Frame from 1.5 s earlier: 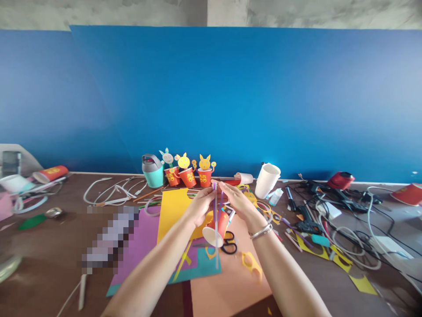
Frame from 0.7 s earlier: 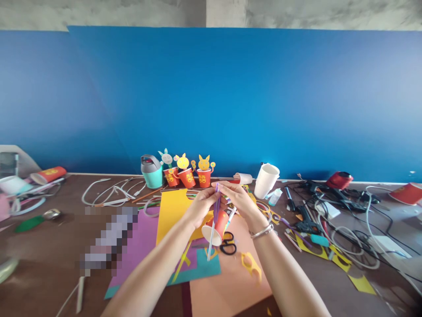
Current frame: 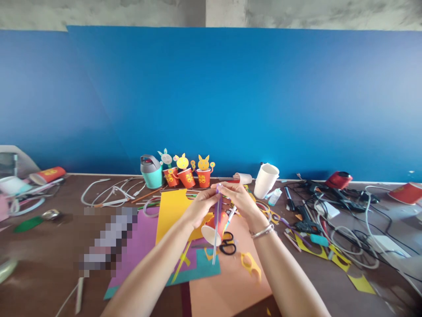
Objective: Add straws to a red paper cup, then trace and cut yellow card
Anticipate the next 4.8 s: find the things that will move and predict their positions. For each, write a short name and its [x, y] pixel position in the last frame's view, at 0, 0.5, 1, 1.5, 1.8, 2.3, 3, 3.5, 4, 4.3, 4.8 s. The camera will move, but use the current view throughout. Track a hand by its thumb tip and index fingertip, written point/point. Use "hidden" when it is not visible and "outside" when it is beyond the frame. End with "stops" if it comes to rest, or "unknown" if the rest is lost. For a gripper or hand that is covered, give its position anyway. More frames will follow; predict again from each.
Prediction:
bunch of purple and white straws: [217, 217] [217, 217] [218, 217] [216, 217] [215, 219] [218, 222] [219, 221] [213, 215] [206, 208] [202, 202] [199, 199]
red paper cup: [215, 228] [215, 228] [215, 228] [215, 228] [215, 228] [215, 228] [215, 228] [215, 228] [215, 228] [216, 226] [222, 185]
left hand: [225, 193]/[229, 193] [225, 193]/[228, 194] [224, 192]/[228, 195] [225, 192]/[228, 196] [226, 193]/[228, 197] [233, 201]/[234, 205] [232, 198]/[234, 201] [224, 194]/[224, 197] [214, 189]/[215, 188] [207, 183]/[209, 183] [203, 180]/[205, 179]
right hand: [217, 186]/[211, 187] [218, 185]/[211, 186] [217, 187]/[215, 182] [217, 188]/[215, 184] [217, 187]/[216, 183] [220, 186]/[222, 193] [220, 184]/[223, 191] [243, 186]/[242, 189] unknown

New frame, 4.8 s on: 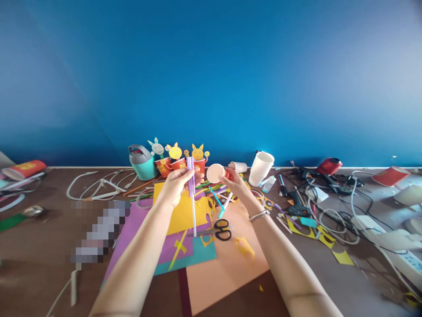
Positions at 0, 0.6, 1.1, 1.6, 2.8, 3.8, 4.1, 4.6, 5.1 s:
bunch of purple and white straws: [193, 189] [195, 190] [192, 189] [187, 190] [193, 199] [193, 190] [192, 187] [177, 175] [197, 187]
red paper cup: [216, 174] [200, 195] [205, 204] [211, 207] [220, 176] [220, 176] [220, 176] [213, 174] [225, 164]
left hand: [196, 169]/[198, 168] [199, 172]/[202, 170] [196, 170]/[198, 168] [195, 174]/[196, 175] [203, 203]/[200, 205] [202, 191]/[196, 199] [200, 187]/[196, 192] [185, 174]/[185, 179] [202, 184]/[203, 189]
right hand: [219, 176]/[223, 168] [198, 198]/[204, 177] [227, 194]/[222, 194] [208, 215]/[207, 188] [237, 179]/[232, 177] [234, 198]/[231, 193] [237, 194]/[234, 191] [216, 181]/[218, 169] [224, 172]/[229, 161]

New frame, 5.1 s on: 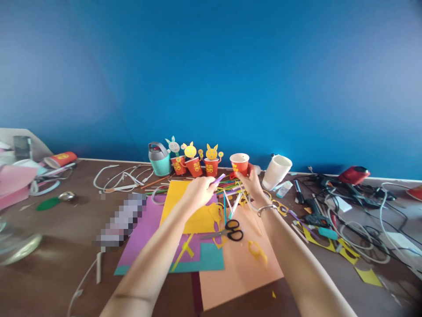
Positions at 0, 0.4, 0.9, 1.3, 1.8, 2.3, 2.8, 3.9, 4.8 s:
bunch of purple and white straws: [211, 186] [207, 182] [197, 178] [201, 179] [196, 177] [186, 177] [179, 175] [179, 175] [173, 170]
red paper cup: [240, 166] [229, 179] stops
small roll of clear tape: hidden hidden hidden hidden hidden hidden hidden [174, 215] [203, 208]
yellow card sheet: [189, 208] [189, 208] [189, 208] [189, 208] [189, 208] [189, 208] [189, 214] [191, 190] [206, 205]
black-handled scissors: [226, 232] [226, 232] [226, 236] [221, 240] [230, 238] stops
left hand: [217, 184]/[217, 189] [214, 180]/[213, 188] [205, 175]/[205, 179] [209, 178]/[208, 183] [205, 175]/[204, 181] [196, 170]/[196, 174] [191, 165]/[191, 169] [191, 165]/[192, 167] [174, 153]/[176, 151]
right hand: [237, 173]/[243, 163] [231, 185]/[232, 173] [202, 218]/[202, 202] [203, 221]/[203, 213] [250, 189]/[249, 186] [248, 187]/[245, 189] [193, 204]/[197, 198] [204, 192]/[203, 177] [209, 200]/[205, 202]

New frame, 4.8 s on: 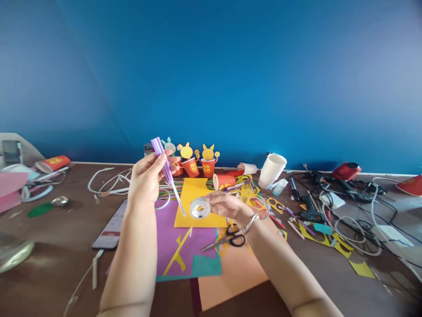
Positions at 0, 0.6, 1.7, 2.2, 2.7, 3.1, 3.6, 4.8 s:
bunch of purple and white straws: [167, 172] [207, 193] [207, 193] [210, 193] [210, 193] [212, 192] [211, 194] [214, 192]
small roll of clear tape: [200, 209] [224, 184] [225, 184] [226, 185] [227, 184] [226, 185] [226, 186] [221, 172]
left hand: [168, 154]/[171, 152] [220, 187]/[223, 191] [221, 188]/[226, 192] [224, 191]/[229, 190] [224, 190]/[229, 192] [226, 191]/[231, 191] [225, 191]/[227, 197] [219, 174]/[220, 174]
right hand: [205, 201]/[202, 203] [227, 179]/[222, 184] [228, 180]/[224, 187] [228, 179]/[225, 188] [229, 185]/[224, 189] [227, 182]/[226, 189] [227, 183]/[224, 188] [227, 181]/[220, 178]

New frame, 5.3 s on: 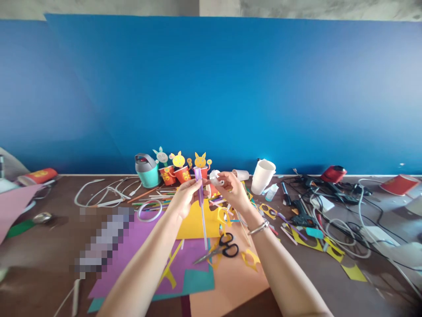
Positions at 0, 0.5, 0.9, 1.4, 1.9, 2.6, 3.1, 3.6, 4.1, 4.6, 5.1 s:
bunch of purple and white straws: [201, 198] [196, 196] [193, 195] [196, 197] [191, 193] [193, 195] [196, 195] [201, 195] [205, 202] [206, 202] [204, 206]
small roll of clear tape: [216, 178] [212, 186] [212, 188] [222, 190] [223, 189] [224, 188] [223, 189] [224, 191] stops
right hand: [215, 186]/[217, 179] [216, 194]/[216, 187] [215, 196]/[214, 188] [221, 194]/[212, 190] [219, 186]/[214, 186] [223, 183]/[217, 184] [222, 183]/[217, 186] [218, 183]/[217, 188] [216, 185]/[217, 191] stops

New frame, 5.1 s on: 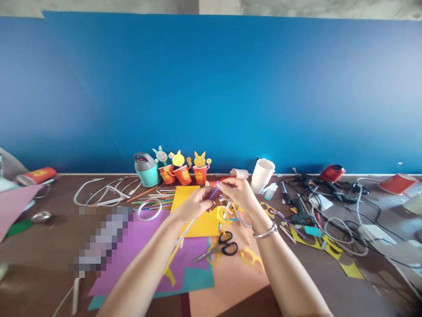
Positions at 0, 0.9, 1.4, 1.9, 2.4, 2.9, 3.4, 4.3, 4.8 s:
small roll of clear tape: [223, 192] [223, 192] [224, 194] [225, 197] [219, 190] [214, 184] [215, 184] [220, 189] [218, 185]
left hand: [214, 204]/[218, 201] [218, 195]/[216, 198] [219, 193]/[214, 205] [217, 194]/[212, 205] [220, 200]/[217, 210] [217, 190]/[214, 203] [219, 190]/[215, 202] [219, 206]/[221, 213] [220, 200]/[218, 206]
right hand: [217, 184]/[218, 190] [218, 184]/[218, 190] [218, 189]/[214, 190] [223, 182]/[215, 182] [218, 189]/[216, 186] [219, 179]/[212, 178] [219, 179]/[212, 178] [217, 181]/[218, 177] [220, 182]/[218, 176]

